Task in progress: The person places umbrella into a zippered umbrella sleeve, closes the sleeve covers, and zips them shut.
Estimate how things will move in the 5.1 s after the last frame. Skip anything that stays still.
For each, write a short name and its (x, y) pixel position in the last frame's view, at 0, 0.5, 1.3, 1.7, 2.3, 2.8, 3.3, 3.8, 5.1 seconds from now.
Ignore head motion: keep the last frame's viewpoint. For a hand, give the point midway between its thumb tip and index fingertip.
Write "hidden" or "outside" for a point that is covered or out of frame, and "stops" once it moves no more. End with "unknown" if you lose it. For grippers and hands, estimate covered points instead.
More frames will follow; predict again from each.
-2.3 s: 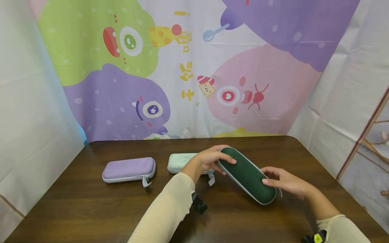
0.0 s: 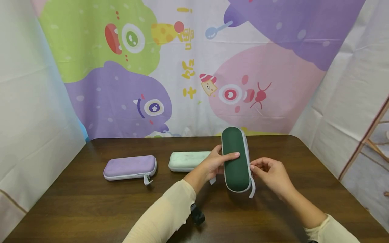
dark green zippered umbrella case: (236, 160) (237, 161) (237, 162) (240, 167) (242, 163) (243, 153) (242, 156) (240, 169) (233, 151)
left hand: (231, 148) (230, 149) (232, 149) (237, 155) (233, 159) (224, 152) (221, 154) (220, 160) (209, 136)
right hand: (246, 164) (248, 165) (249, 160) (255, 152) (266, 147) (271, 149) (272, 150) (265, 159) (255, 158)

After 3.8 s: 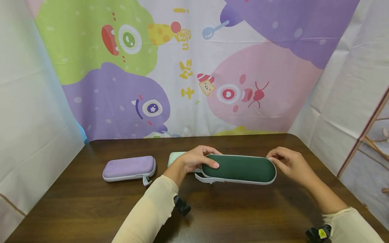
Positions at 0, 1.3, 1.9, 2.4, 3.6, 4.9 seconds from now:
dark green zippered umbrella case: (239, 169) (232, 150) (229, 146) (230, 149) (236, 167) (240, 145)
left hand: (218, 160) (207, 136) (217, 135) (220, 140) (230, 161) (211, 141)
right hand: (264, 158) (253, 157) (247, 159) (244, 160) (260, 147) (271, 145)

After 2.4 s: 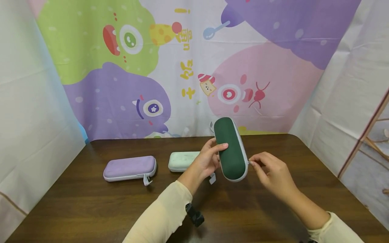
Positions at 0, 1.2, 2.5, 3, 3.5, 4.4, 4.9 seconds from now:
dark green zippered umbrella case: (231, 149) (237, 167) (240, 145) (239, 150) (235, 159) (236, 170) (238, 168)
left hand: (221, 140) (230, 161) (212, 141) (210, 144) (208, 146) (210, 152) (217, 154)
right hand: (245, 160) (261, 147) (272, 145) (273, 145) (266, 151) (258, 162) (266, 160)

